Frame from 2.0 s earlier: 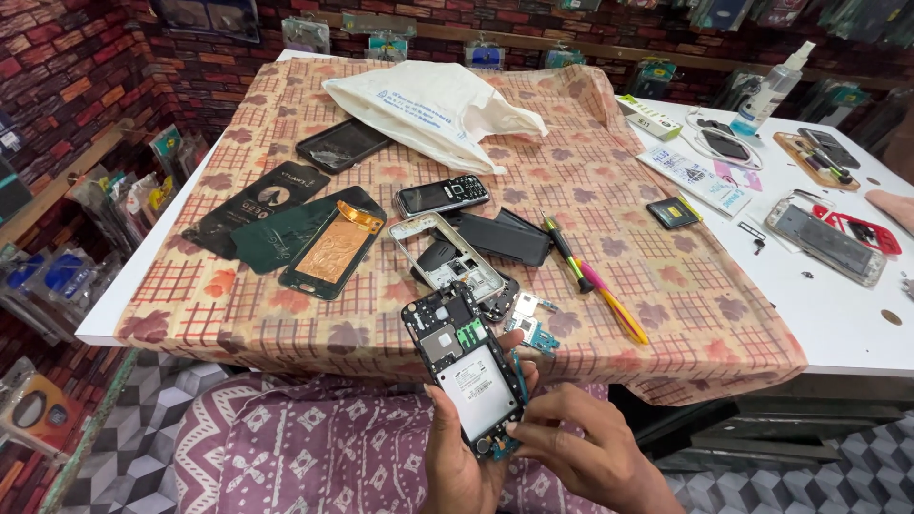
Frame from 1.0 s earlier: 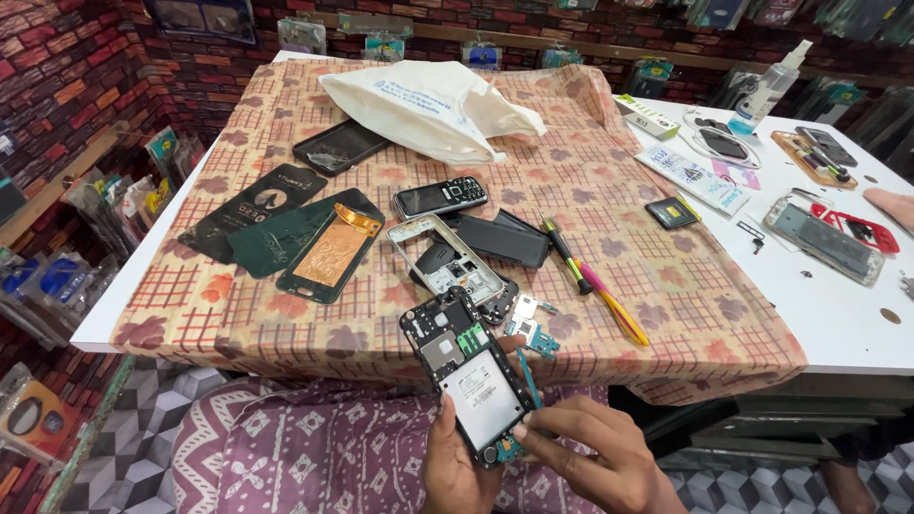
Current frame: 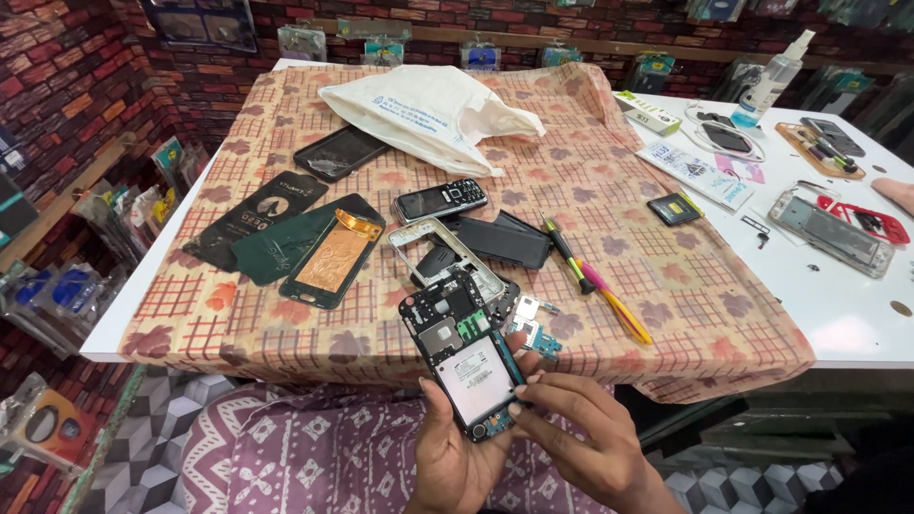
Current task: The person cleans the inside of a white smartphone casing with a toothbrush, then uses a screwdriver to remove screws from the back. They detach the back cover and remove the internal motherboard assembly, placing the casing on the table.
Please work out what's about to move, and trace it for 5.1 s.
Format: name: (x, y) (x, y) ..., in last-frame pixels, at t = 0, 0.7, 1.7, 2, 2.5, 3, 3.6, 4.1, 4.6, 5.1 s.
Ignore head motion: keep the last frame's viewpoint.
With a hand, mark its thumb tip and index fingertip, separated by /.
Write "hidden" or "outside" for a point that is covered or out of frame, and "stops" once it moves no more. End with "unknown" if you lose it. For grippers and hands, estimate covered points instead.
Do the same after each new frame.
opened black smartphone chassis: (463, 358) (382, 358) (465, 364) (460, 362) (462, 361) (455, 361) (463, 359) (476, 361) (490, 369) (498, 367)
blue phone motherboard with silver shields: (533, 324) (533, 324) (620, 362) (595, 421) hidden hidden (594, 397) (556, 396) (578, 385) (524, 404)
left hand: (419, 379)/(492, 334) (340, 391)/(391, 327) (455, 377)/(486, 350) (414, 379)/(482, 346) (411, 383)/(493, 352) (438, 378)/(483, 351) (509, 415)/(488, 349) (508, 421)/(505, 360) (500, 394)/(516, 364) (461, 386)/(513, 372)
right hand: (513, 429)/(514, 403) (565, 366)/(573, 333) (656, 345)/(640, 333) (598, 375)/(579, 373) (499, 445)/(499, 413) (499, 435)/(493, 409) (588, 400)/(610, 340) (567, 400)/(577, 355) (593, 390)/(603, 379) (526, 445)/(529, 433)

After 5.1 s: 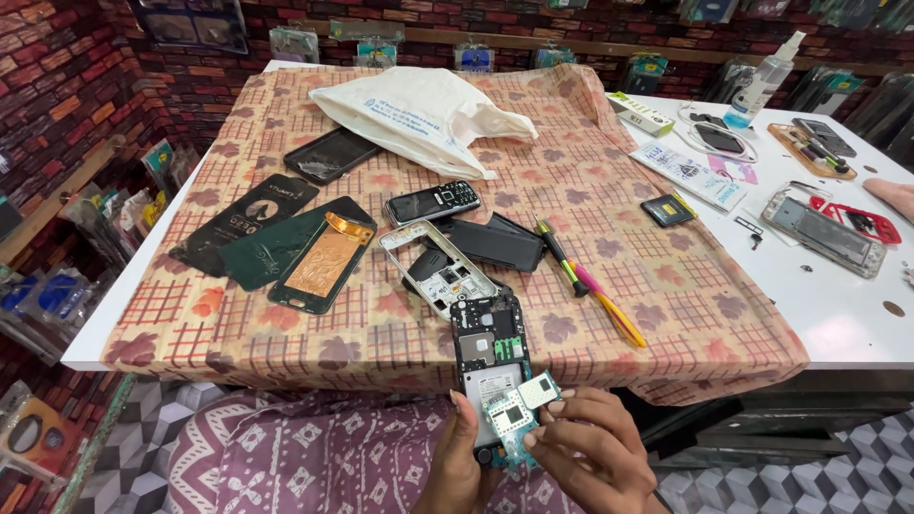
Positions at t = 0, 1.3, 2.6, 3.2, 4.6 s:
opened black smartphone chassis: (493, 371) (510, 376) (529, 381) (534, 390) (487, 371)
blue phone motherboard with silver shields: (520, 410) (509, 402) (522, 415) (581, 384) (514, 407)
left hand: (455, 391)/(508, 376) (453, 392)/(509, 383) (481, 397)/(528, 393) (482, 397)/(548, 399) (480, 414)/(469, 373)
right hand: (522, 451)/(525, 440) (525, 432)/(525, 406) (538, 425)/(537, 383) (592, 410)/(586, 365) (515, 437)/(539, 377)

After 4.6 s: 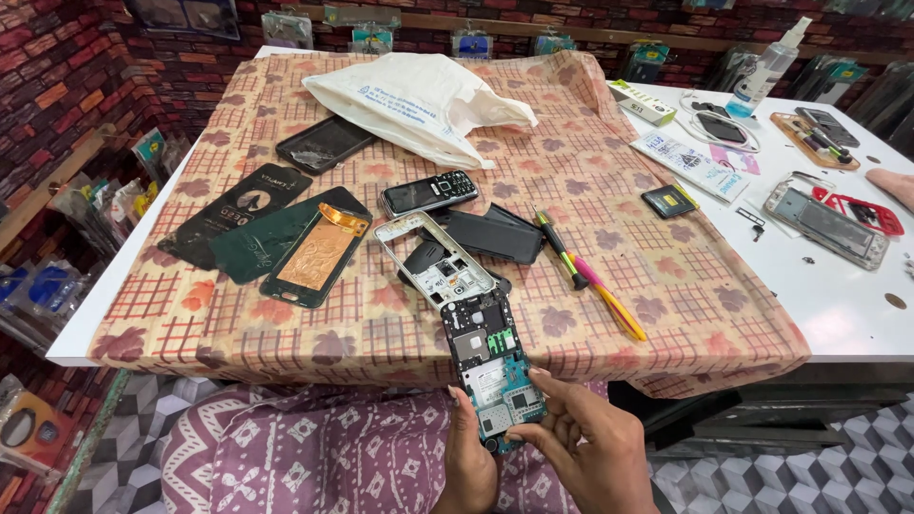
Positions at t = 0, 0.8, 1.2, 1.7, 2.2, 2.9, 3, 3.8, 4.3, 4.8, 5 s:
blue phone motherboard with silver shields: (513, 403) (514, 403) (516, 405) (523, 404) (533, 402) (519, 412) (521, 411) (487, 404) stops
left hand: (478, 408)/(468, 367) (458, 402)/(494, 379) (462, 401)/(491, 378) (481, 409)/(466, 371) (449, 392)/(523, 369) (449, 401)/(511, 383) (445, 407)/(518, 381) (444, 390)/(498, 373) (445, 391)/(503, 375) (452, 389)/(496, 375) (453, 390)/(495, 378)
right hand: (514, 432)/(539, 372) (521, 426)/(539, 370) (518, 426)/(542, 356) (531, 430)/(548, 362) (550, 414)/(555, 399) (516, 433)/(520, 437) (515, 435)/(521, 435) (526, 427)/(506, 403) (513, 432)/(494, 397) (514, 437)/(496, 409) (517, 441)/(499, 411)

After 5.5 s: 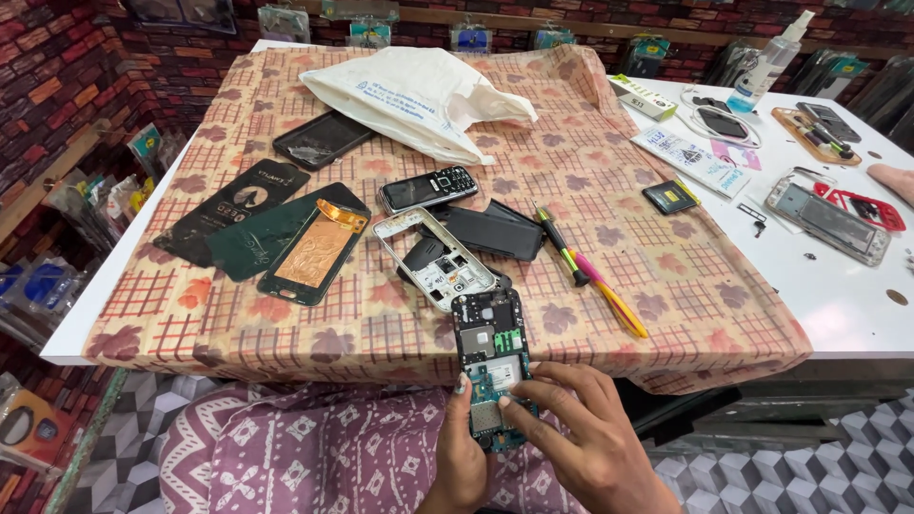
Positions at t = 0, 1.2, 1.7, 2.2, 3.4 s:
opened black smartphone chassis: (493, 366) (500, 367) (528, 386) (544, 398) (539, 398)
blue phone motherboard with silver shields: (490, 404) (499, 397) (566, 356) (544, 355) (539, 360)
left hand: (457, 388)/(495, 379) (458, 389)/(503, 375) (495, 403)/(522, 382) (498, 395)/(541, 404) (504, 391)/(552, 401)
right hand: (531, 426)/(509, 400) (524, 430)/(516, 392) (600, 360)/(594, 332) (575, 364)/(579, 335) (564, 373)/(563, 338)

